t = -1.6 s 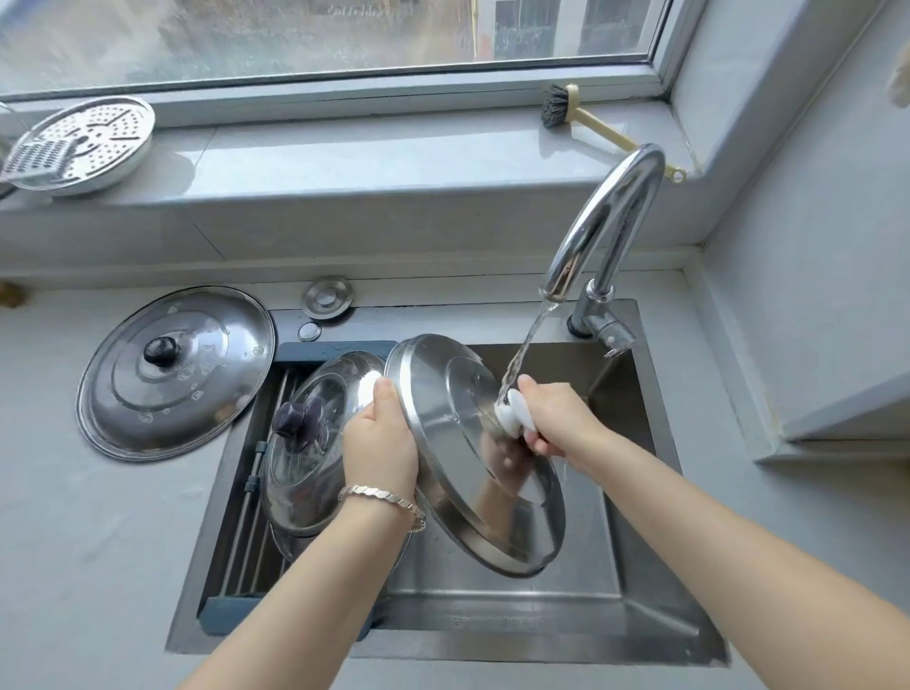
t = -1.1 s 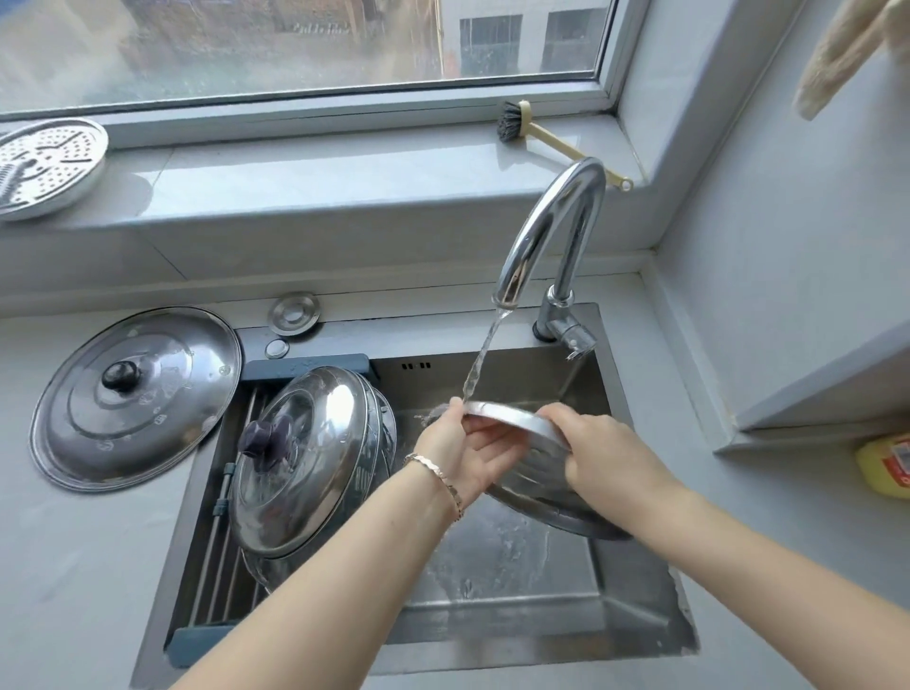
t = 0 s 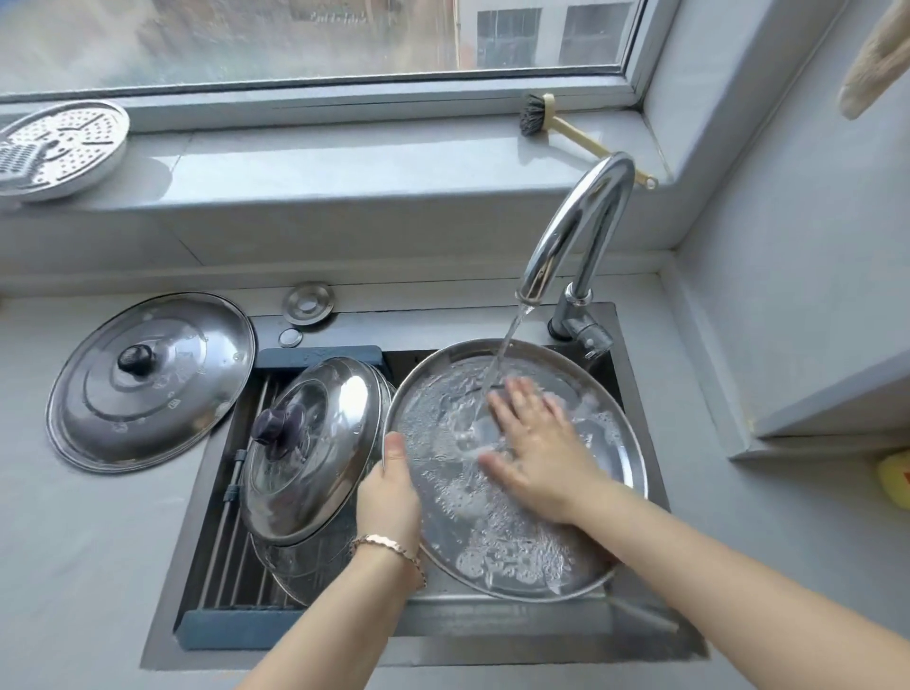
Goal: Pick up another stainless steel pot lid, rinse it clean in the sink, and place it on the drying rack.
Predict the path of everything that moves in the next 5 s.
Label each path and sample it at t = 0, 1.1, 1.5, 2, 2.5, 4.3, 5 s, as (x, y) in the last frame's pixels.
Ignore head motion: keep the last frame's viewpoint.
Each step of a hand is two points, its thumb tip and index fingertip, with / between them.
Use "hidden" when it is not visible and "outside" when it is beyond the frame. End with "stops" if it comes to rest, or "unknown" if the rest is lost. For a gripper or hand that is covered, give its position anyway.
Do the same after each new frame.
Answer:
steel pot lid with white knob: (515, 469) (465, 439) (434, 460) (523, 461) (520, 448) (520, 480) (462, 450)
left hand: (393, 427)/(431, 460) (392, 399)/(404, 400) (390, 404)/(390, 385) (396, 393)/(420, 413) (385, 409)/(415, 419) (407, 481)/(420, 478) (404, 420)/(397, 426)
right hand: (473, 454)/(487, 386) (527, 449)/(522, 452) (536, 473)/(538, 502) (408, 418)/(430, 351) (444, 395)/(458, 327) (603, 453)/(603, 470) (485, 439)/(499, 397)

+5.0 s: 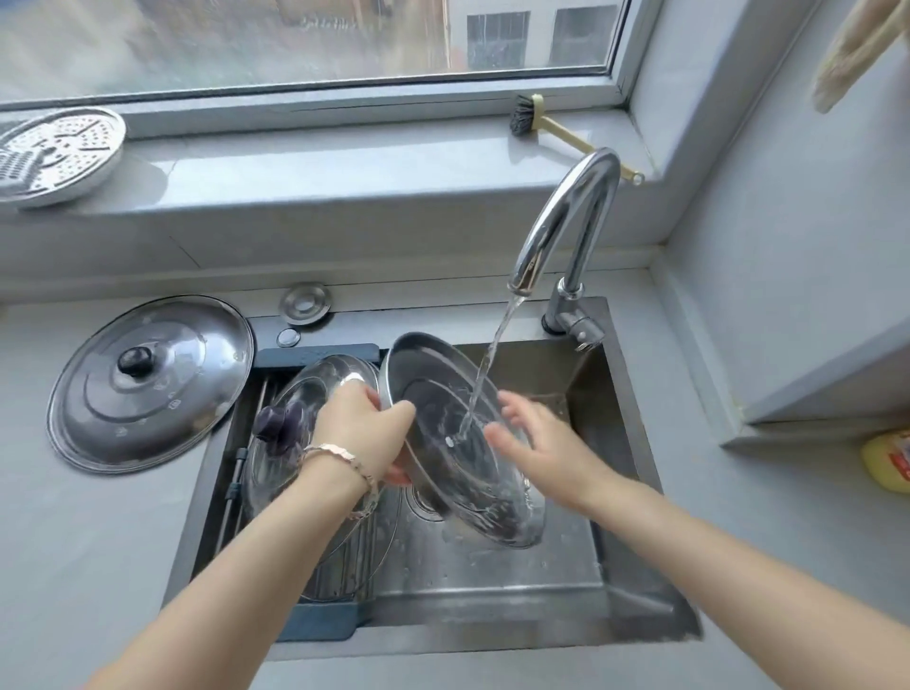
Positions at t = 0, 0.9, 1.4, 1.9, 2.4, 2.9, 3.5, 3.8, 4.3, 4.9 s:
steel pot lid with white knob: (459, 438) (474, 413) (451, 377) (510, 439) (464, 441) (454, 474) (472, 462) (297, 480) (298, 494) (307, 511)
left hand: (403, 410)/(395, 416) (397, 383)/(406, 395) (353, 425)/(357, 393) (495, 365)/(487, 368) (482, 378)/(456, 371) (474, 420)/(447, 409) (269, 494)/(283, 483) (148, 532)/(164, 519) (91, 570)/(103, 559) (126, 464)/(137, 454)
right hand: (482, 428)/(494, 388) (550, 410)/(531, 413) (548, 349)/(544, 361) (552, 475)/(543, 491) (563, 359)/(549, 345) (474, 443)/(480, 445) (489, 448)/(502, 461) (263, 445)/(304, 410) (220, 501)/(242, 474) (172, 435)/(191, 433)

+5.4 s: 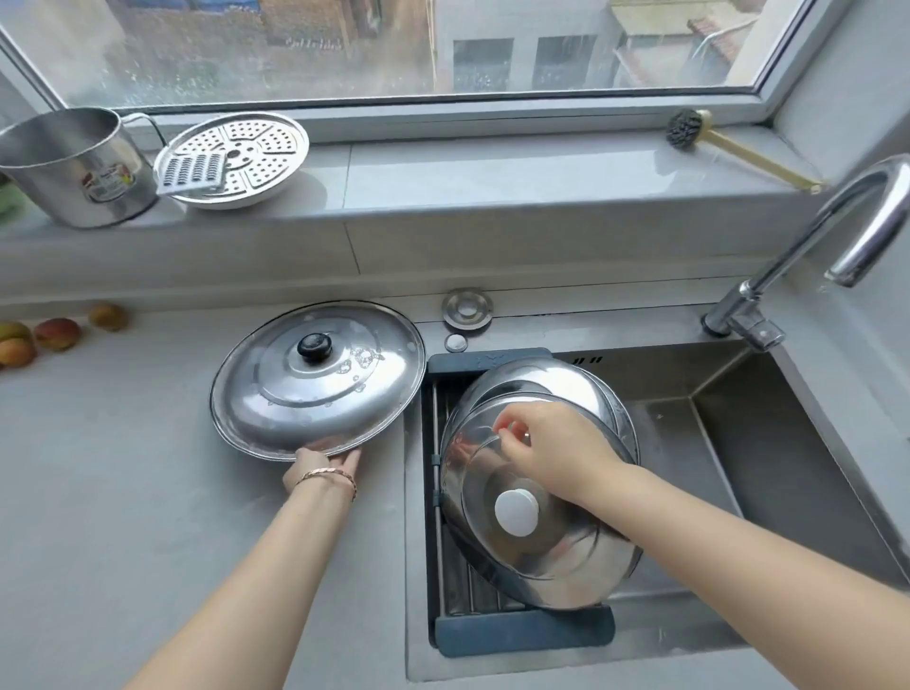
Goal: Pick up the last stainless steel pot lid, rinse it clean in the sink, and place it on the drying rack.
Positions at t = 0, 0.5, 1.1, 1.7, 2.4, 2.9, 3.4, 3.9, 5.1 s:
large steel pot lid with black knob: (318, 378) (425, 320) (699, 427) (733, 420) (722, 402) (721, 412) (692, 383) (710, 392) (791, 452)
chrome faucet handle: (761, 331) (761, 331) (770, 338) (756, 333) (799, 331) stops
left hand: (323, 451)/(328, 434) (311, 385)/(329, 376) (609, 364)/(650, 398) (669, 355)/(714, 393) (651, 337)/(694, 377) (645, 345)/(686, 395) (631, 352)/(669, 383) (651, 347)/(669, 375) (718, 363)/(748, 417)
right hand: (501, 421)/(491, 422) (611, 403)/(597, 407) (770, 341)/(787, 387) (759, 341)/(739, 361) (752, 331)/(759, 367) (737, 335)/(763, 365) (753, 371)/(746, 344) (767, 383)/(743, 339) (726, 335)/(699, 307)

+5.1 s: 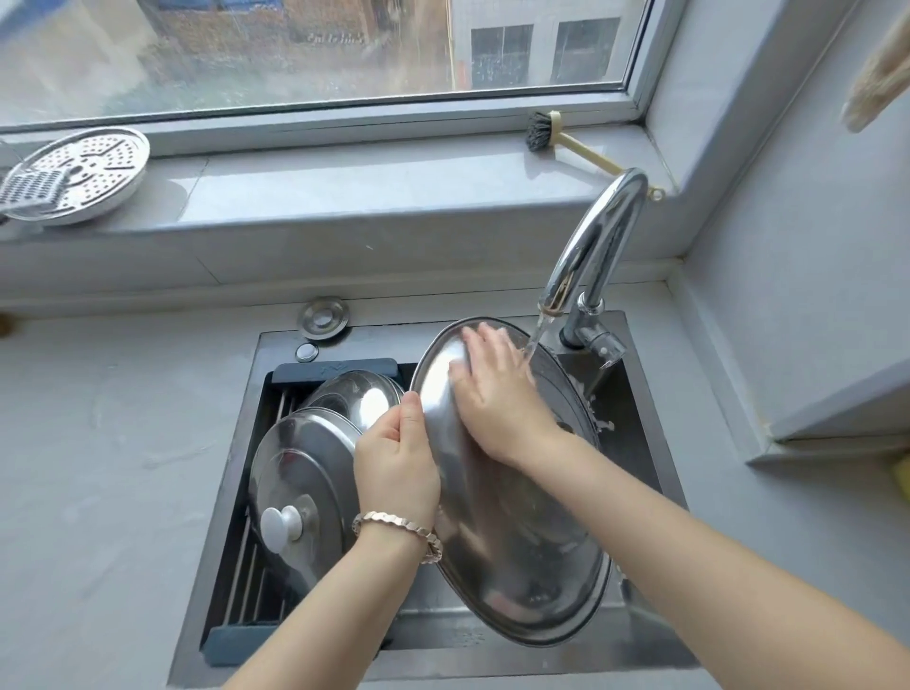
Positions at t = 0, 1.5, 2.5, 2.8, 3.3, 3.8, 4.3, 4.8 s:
large steel pot lid with black knob: (512, 481) (513, 483) (544, 470) (526, 447) (517, 447) (464, 424) (454, 394) (455, 417)
left hand: (406, 389)/(417, 447) (450, 401)/(440, 423) (412, 436)/(419, 462) (392, 413)/(409, 454) (385, 407)/(408, 444) (366, 377)/(374, 436) (367, 372)/(390, 416) (357, 399)/(379, 435)
right hand: (449, 358)/(460, 325) (500, 525)/(499, 429) (635, 436)/(679, 391) (453, 512)/(443, 423) (465, 542)/(441, 459) (497, 506)/(490, 444) (408, 510)/(416, 429) (470, 473)/(491, 412)

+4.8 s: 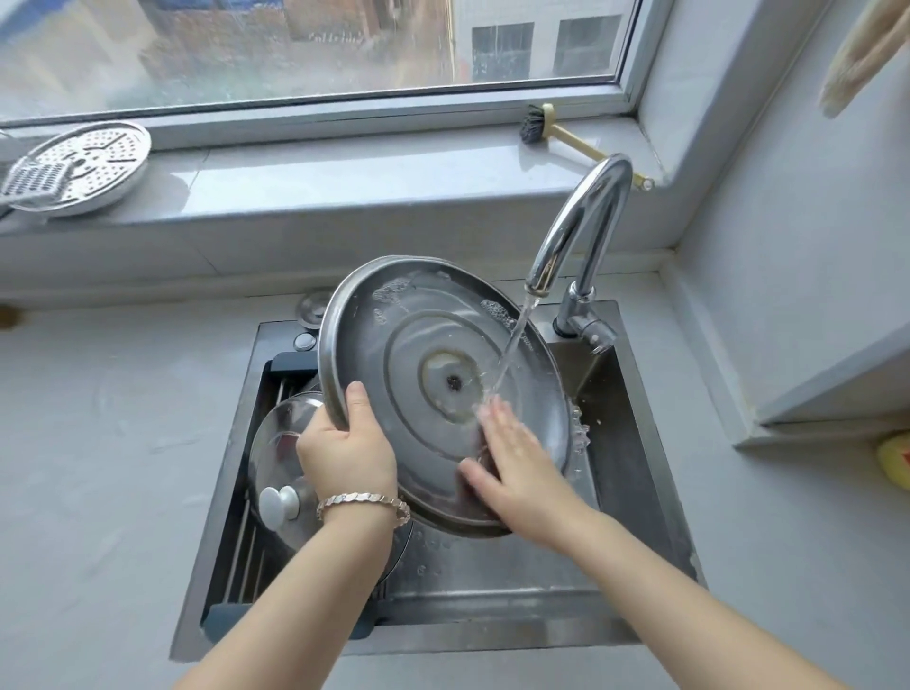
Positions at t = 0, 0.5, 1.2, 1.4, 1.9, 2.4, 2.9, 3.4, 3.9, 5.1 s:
large steel pot lid with black knob: (445, 394) (483, 441) (528, 480) (525, 485) (477, 452) (562, 456) (462, 416) (513, 469) (567, 419) (445, 409)
left hand: (350, 376)/(371, 410) (385, 415)/(392, 456) (415, 435)/(420, 449) (410, 437)/(416, 452) (396, 405)/(393, 414) (441, 482)/(444, 481) (351, 415)/(348, 394) (412, 418)/(407, 406) (471, 334)/(474, 354) (380, 271)/(374, 325)
right hand: (461, 451)/(483, 394) (518, 387)/(555, 352) (433, 407)/(442, 350) (428, 395)/(428, 340) (558, 449)/(551, 471) (655, 379)/(663, 394) (577, 376)/(585, 374) (600, 443)/(634, 455) (584, 389)/(573, 373) (519, 463)/(512, 482)

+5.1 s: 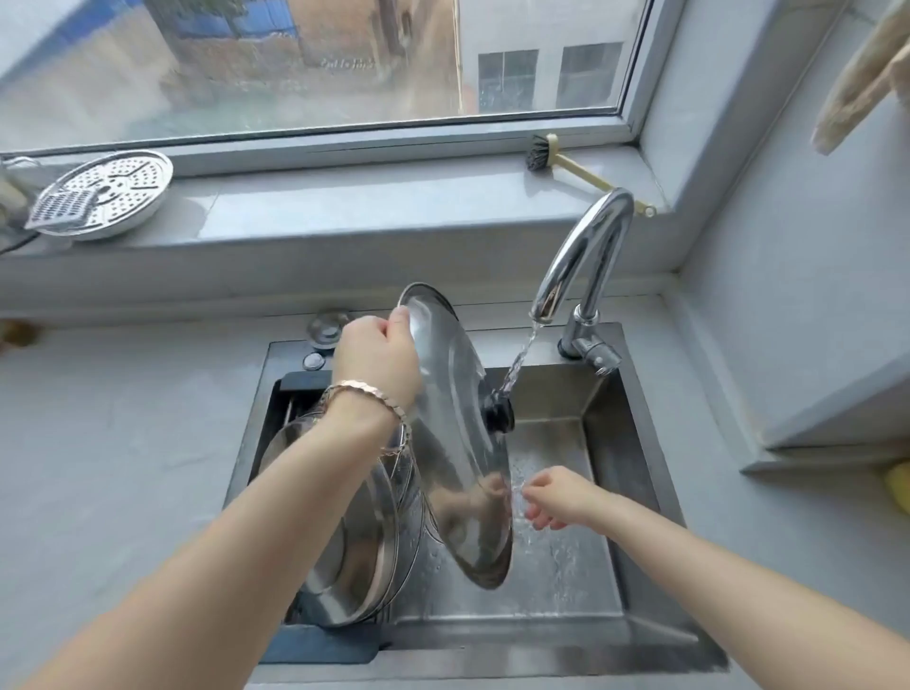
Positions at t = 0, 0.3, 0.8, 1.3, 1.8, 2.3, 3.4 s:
large steel pot lid with black knob: (455, 434) (449, 457) (480, 473) (508, 453) (462, 488) (465, 475) (315, 451)
left hand: (394, 299)/(387, 352) (359, 320)/(354, 369) (468, 362)/(463, 387) (505, 370)/(500, 394) (426, 377)/(434, 419) (273, 536)/(283, 540) (152, 530)/(172, 519)
right hand: (526, 486)/(519, 505) (543, 486)/(534, 496) (588, 424)/(584, 418) (571, 377)/(567, 368) (483, 447)/(485, 446) (471, 429)/(479, 439) (273, 426)/(285, 416)

